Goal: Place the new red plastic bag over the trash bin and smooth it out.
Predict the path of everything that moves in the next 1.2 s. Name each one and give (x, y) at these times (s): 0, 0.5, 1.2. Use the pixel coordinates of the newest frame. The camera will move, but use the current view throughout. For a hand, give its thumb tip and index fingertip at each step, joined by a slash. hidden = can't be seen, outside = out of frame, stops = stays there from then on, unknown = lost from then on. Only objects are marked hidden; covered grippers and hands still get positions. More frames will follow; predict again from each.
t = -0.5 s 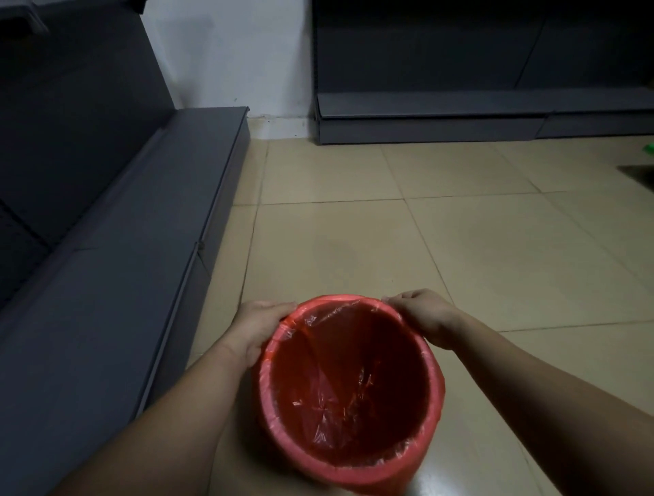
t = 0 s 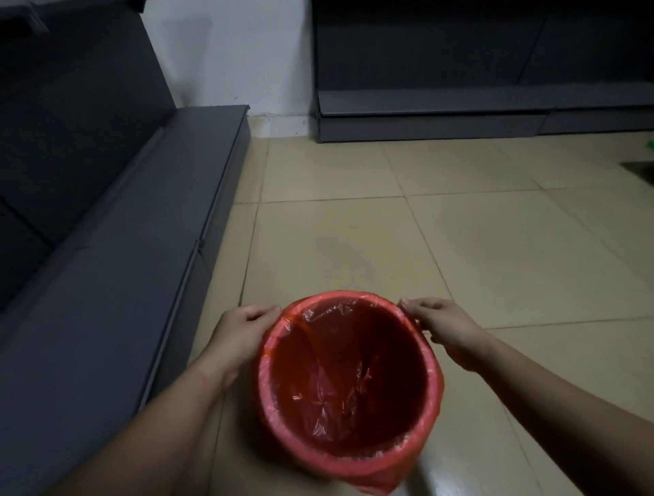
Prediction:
left hand: (281, 307)/(283, 310) (280, 317)/(287, 322) (256, 383)/(265, 387)
right hand: (401, 299)/(396, 313) (408, 305)/(401, 322) (444, 350)/(433, 365)

